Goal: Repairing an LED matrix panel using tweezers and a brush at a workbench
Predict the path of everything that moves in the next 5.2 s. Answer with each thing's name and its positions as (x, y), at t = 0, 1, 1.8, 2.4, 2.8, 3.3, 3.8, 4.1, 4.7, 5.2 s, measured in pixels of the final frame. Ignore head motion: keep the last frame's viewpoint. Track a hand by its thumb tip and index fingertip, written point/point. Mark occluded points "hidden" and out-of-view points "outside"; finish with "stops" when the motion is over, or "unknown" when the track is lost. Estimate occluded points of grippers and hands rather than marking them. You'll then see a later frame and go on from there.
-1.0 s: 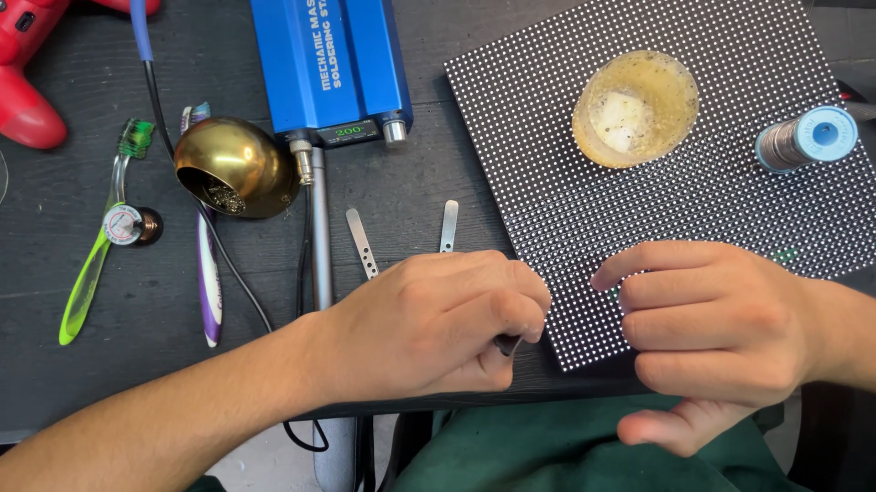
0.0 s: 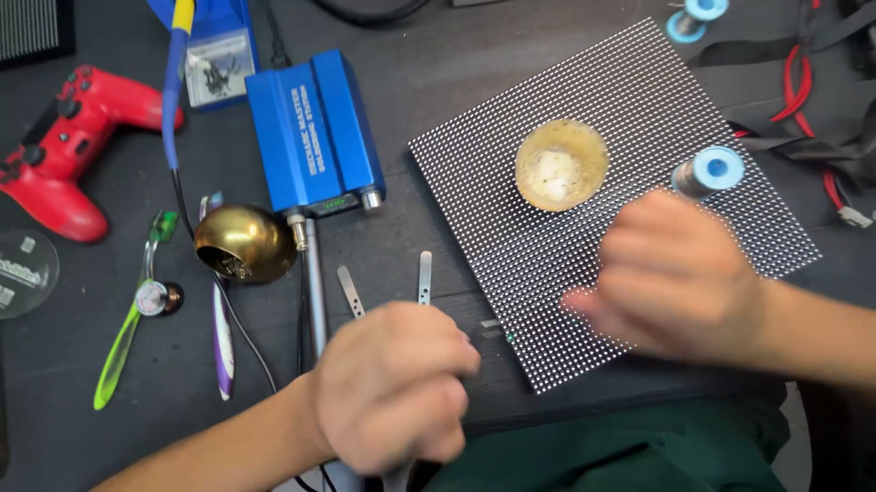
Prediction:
yellowish plastic flux cup: (561, 165) (518, 278) (517, 284) (518, 285) (519, 284) (519, 285) (521, 286) (520, 282) (570, 169) (561, 173)
black tweezers: (398, 476) (469, 389) (490, 387) (491, 387) (491, 388) (489, 389) (489, 387) (466, 385) (460, 313) (464, 311)
left hand: (457, 421)/(453, 393) (488, 353)/(503, 345) (506, 344)/(516, 346) (505, 351)/(518, 349) (505, 356)/(518, 348) (505, 361)/(518, 349) (507, 357)/(516, 351) (492, 347)/(506, 350) (476, 328)/(480, 323) (473, 330)/(485, 322)
right hand: (563, 299)/(629, 298) (532, 310)/(523, 249) (541, 321)/(517, 256) (543, 326)/(517, 258) (543, 324)/(519, 255) (549, 332)/(517, 257) (553, 332)/(516, 256) (539, 311)/(522, 247) (566, 216)/(587, 113) (593, 463)/(608, 409)

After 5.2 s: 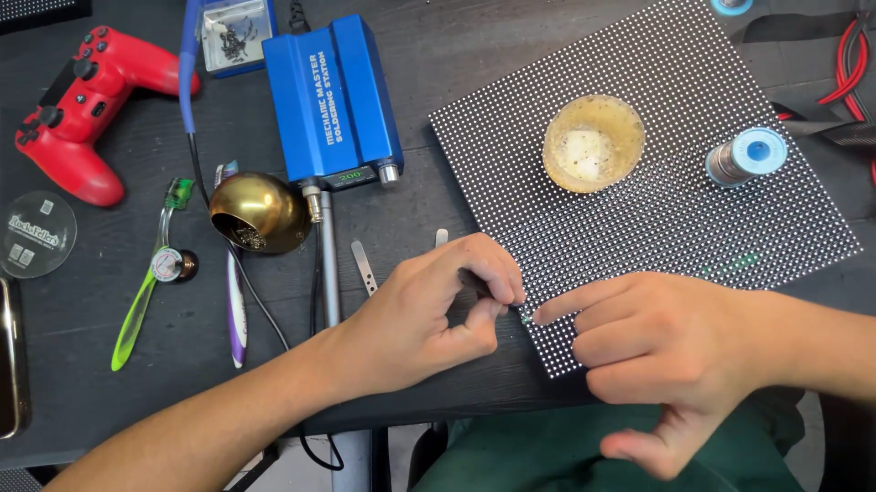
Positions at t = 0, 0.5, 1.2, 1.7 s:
black tweezers: (479, 287) (478, 284) (466, 270) (490, 294)
left hand: (487, 308)/(501, 299) (486, 305)/(504, 299) (469, 278)/(484, 270) (486, 306)/(502, 298)
right hand: (609, 448)/(626, 395) (603, 467)/(618, 398) (640, 464)/(639, 393) (607, 436)/(644, 368)

